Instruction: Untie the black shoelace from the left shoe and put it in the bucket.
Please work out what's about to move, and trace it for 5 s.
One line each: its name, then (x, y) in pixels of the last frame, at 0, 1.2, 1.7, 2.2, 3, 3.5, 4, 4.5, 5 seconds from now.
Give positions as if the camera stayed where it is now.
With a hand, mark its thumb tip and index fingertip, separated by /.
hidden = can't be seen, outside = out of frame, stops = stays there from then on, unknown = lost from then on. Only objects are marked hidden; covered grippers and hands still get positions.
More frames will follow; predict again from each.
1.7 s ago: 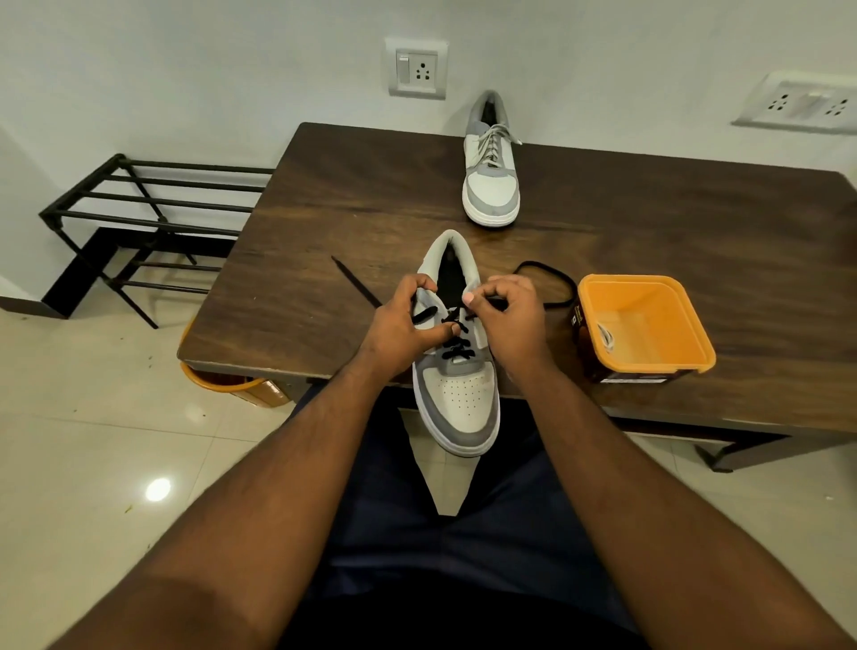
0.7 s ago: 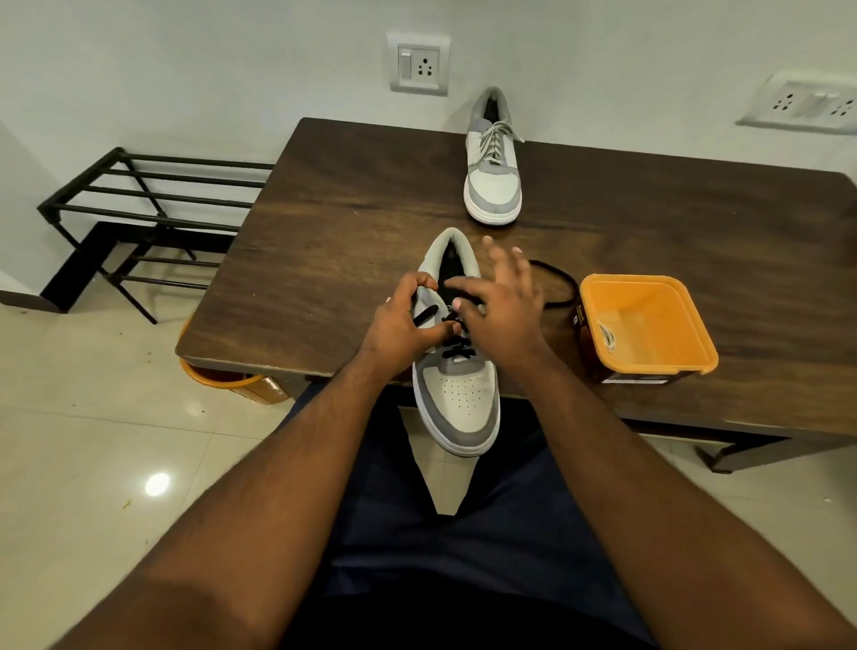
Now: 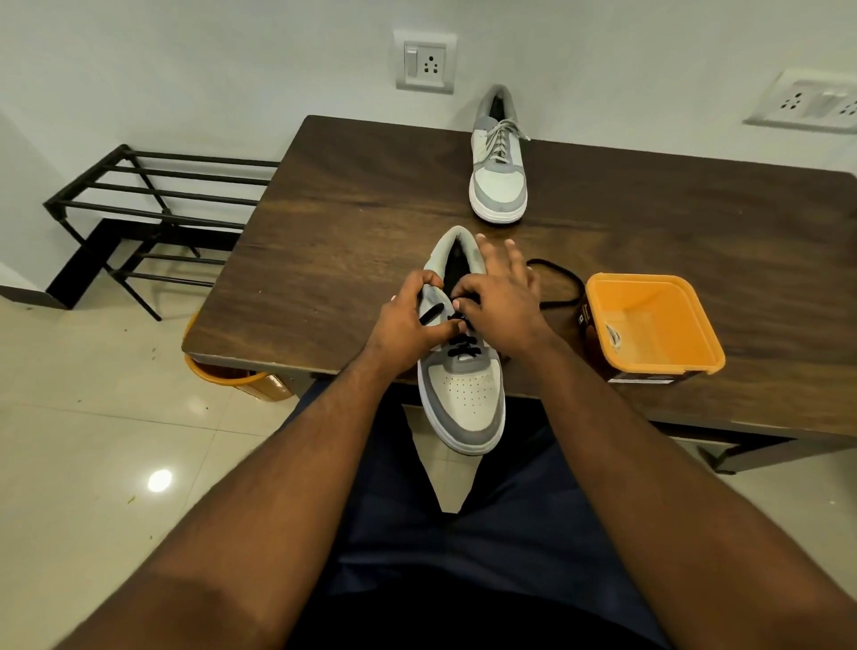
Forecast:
black shoelace: (465, 330) (482, 318) (475, 311) (484, 310) (479, 306) (477, 309) (476, 310) (463, 317) (466, 319)
left hand: (463, 324)/(441, 289) (470, 306)/(462, 290) (459, 291)/(458, 298) (467, 313)/(467, 312) (465, 307)/(464, 289) (458, 299)/(466, 300) (462, 299)/(460, 287) (378, 268)/(379, 249) (465, 305)/(461, 291)
right hand: (455, 297)/(450, 294) (442, 329)/(488, 289) (443, 332)/(489, 295) (432, 338)/(494, 300) stops

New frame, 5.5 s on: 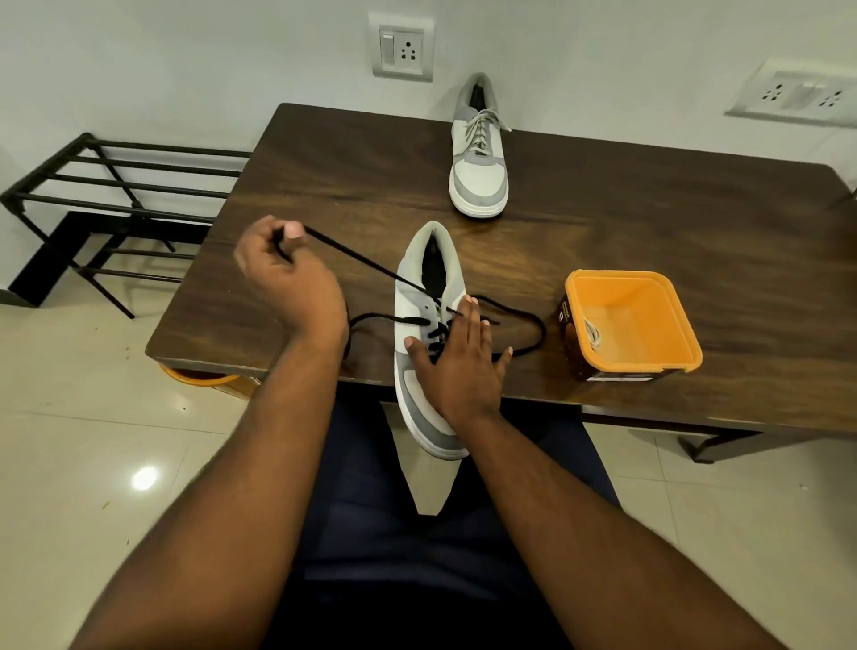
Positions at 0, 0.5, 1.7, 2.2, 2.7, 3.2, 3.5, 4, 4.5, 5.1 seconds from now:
black shoelace: (437, 319) (437, 331) (440, 331) (438, 342) (439, 339) (430, 330) (430, 329) (428, 335) (444, 314) (445, 313)
left hand: (288, 230)/(281, 221) (423, 299)/(435, 279) (433, 293)/(420, 273) (413, 304)/(407, 329) (408, 306)/(395, 331) (403, 298)/(397, 319) (398, 302)/(390, 321) (399, 305)/(388, 325) (407, 303)/(399, 316) (404, 305)/(395, 322)
right hand: (411, 335)/(469, 297) (410, 336)/(468, 297) (417, 328)/(469, 282) (426, 311)/(424, 301) (427, 310)/(425, 316) (431, 308)/(422, 296) (440, 296)/(439, 299) (421, 307)/(419, 312) (499, 259)/(511, 226) (508, 245)/(502, 238)

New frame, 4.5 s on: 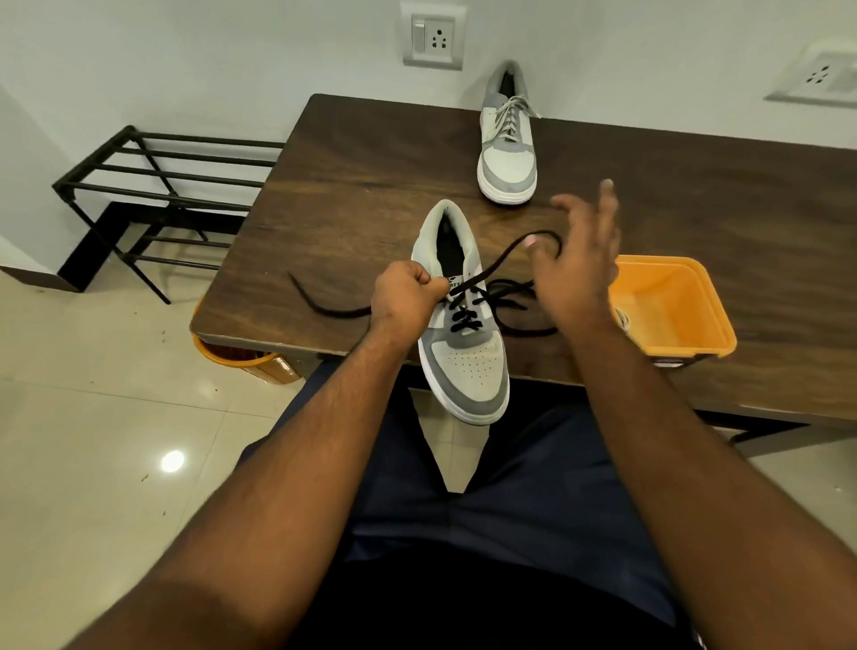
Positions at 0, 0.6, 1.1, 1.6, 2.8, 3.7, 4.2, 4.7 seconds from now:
black shoelace: (475, 293) (476, 293) (460, 309) (509, 299) (510, 296) (515, 294) (467, 305) (499, 300)
left hand: (439, 283)/(430, 296) (435, 286)/(427, 301) (437, 287)/(429, 302) (437, 289)/(432, 302) (462, 286)/(461, 269) (472, 282)/(465, 276) (385, 256)/(396, 246) (466, 279)/(460, 283)
right hand: (531, 239)/(543, 208) (540, 226)/(534, 220) (456, 279)/(454, 287) (567, 215)/(580, 192) (447, 320)/(484, 277) stops

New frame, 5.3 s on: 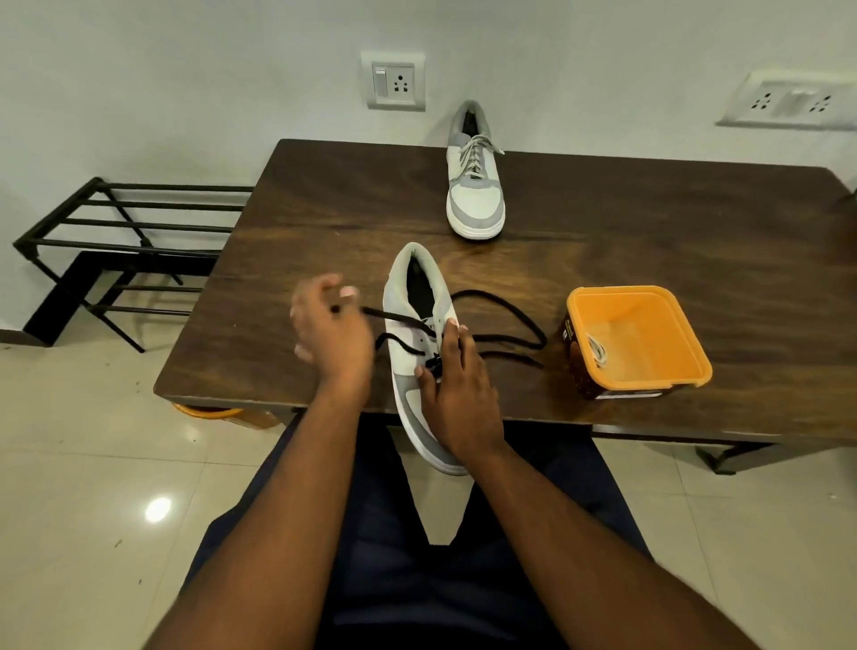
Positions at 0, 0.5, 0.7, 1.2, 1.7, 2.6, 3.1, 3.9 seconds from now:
left hand: (348, 288)/(350, 279) (386, 296)/(398, 299) (272, 295)/(275, 293) (424, 361)/(371, 296) (452, 387)/(441, 300) (453, 386)/(434, 301) (451, 386)/(431, 302) (453, 386)/(426, 304)
right hand: (418, 365)/(451, 320) (419, 366)/(452, 318) (419, 366)/(452, 320) (459, 358)/(462, 342) (440, 353)/(442, 355) (436, 351)/(444, 350) (433, 349)/(443, 347) (453, 334)/(451, 335)

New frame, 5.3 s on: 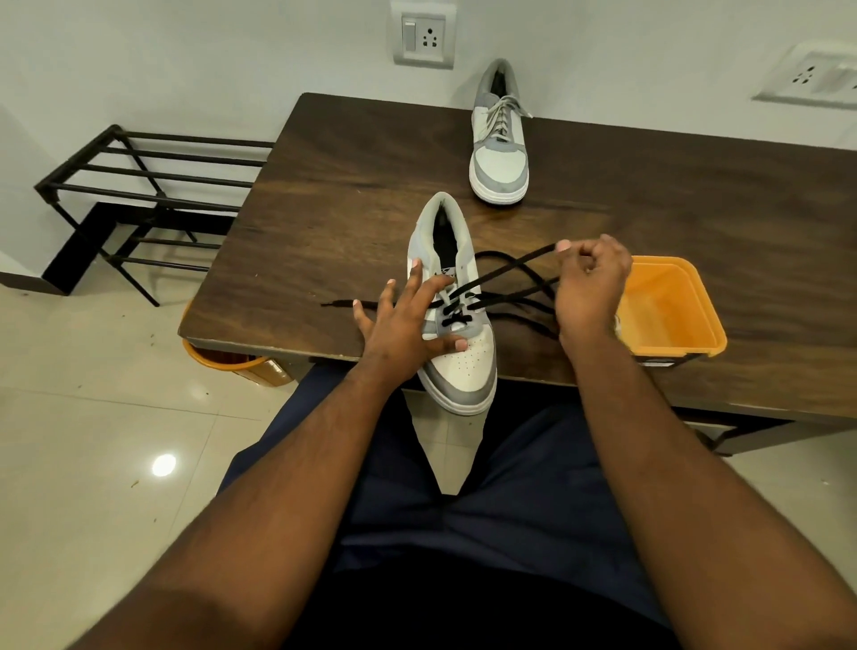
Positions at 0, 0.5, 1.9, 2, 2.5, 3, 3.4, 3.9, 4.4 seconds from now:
black shoelace: (479, 298) (470, 300) (515, 277) (514, 289) (516, 292) (514, 296) stops
left hand: (470, 340)/(452, 277) (469, 341)/(451, 276) (477, 293)/(456, 301) (468, 299)/(455, 299) (453, 301)/(456, 304) (462, 302)/(454, 309) (458, 298)/(459, 295) (458, 279)/(456, 289) (459, 308)/(461, 314)
right hand: (564, 242)/(567, 247) (507, 246)/(512, 252) (481, 298)/(484, 275) (463, 322)/(473, 289) (430, 329)/(469, 289) (437, 326)/(481, 291) (438, 325)/(481, 292) stops

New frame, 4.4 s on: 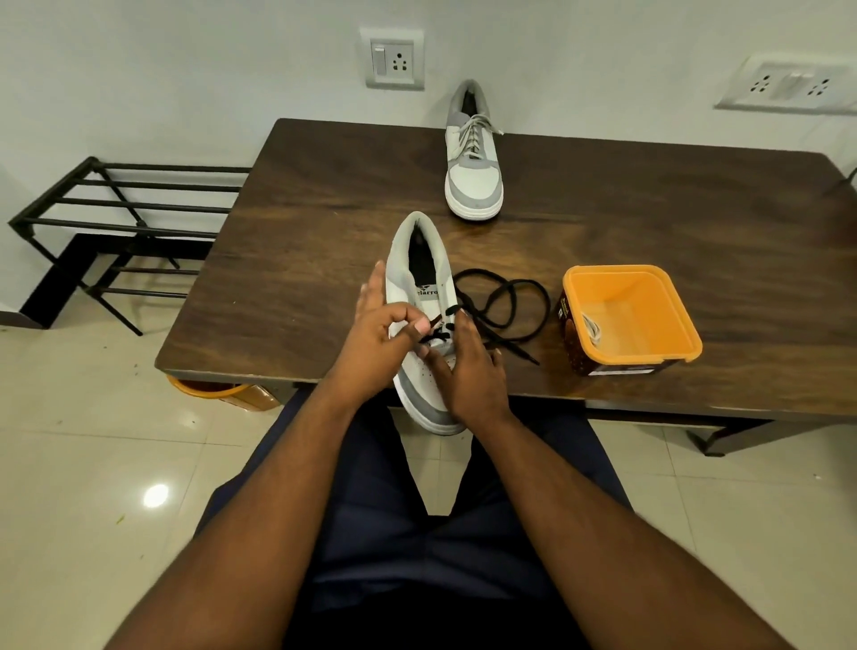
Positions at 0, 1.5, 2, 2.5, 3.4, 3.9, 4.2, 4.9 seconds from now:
black shoelace: (482, 311) (469, 313) (450, 316) (450, 317) (446, 321) (437, 323) (432, 324) (443, 326)
left hand: (435, 328)/(437, 334) (429, 293)/(438, 297) (412, 300)/(416, 281) (417, 294)/(426, 299) (431, 304)/(420, 303) (378, 292)/(376, 301) (314, 306)/(315, 315) (433, 307)/(433, 311)
right hand: (422, 342)/(460, 307) (424, 342)/(462, 309) (423, 341)/(463, 311) (422, 339)/(456, 313) (421, 341)/(451, 317) (422, 340)/(450, 320) stops

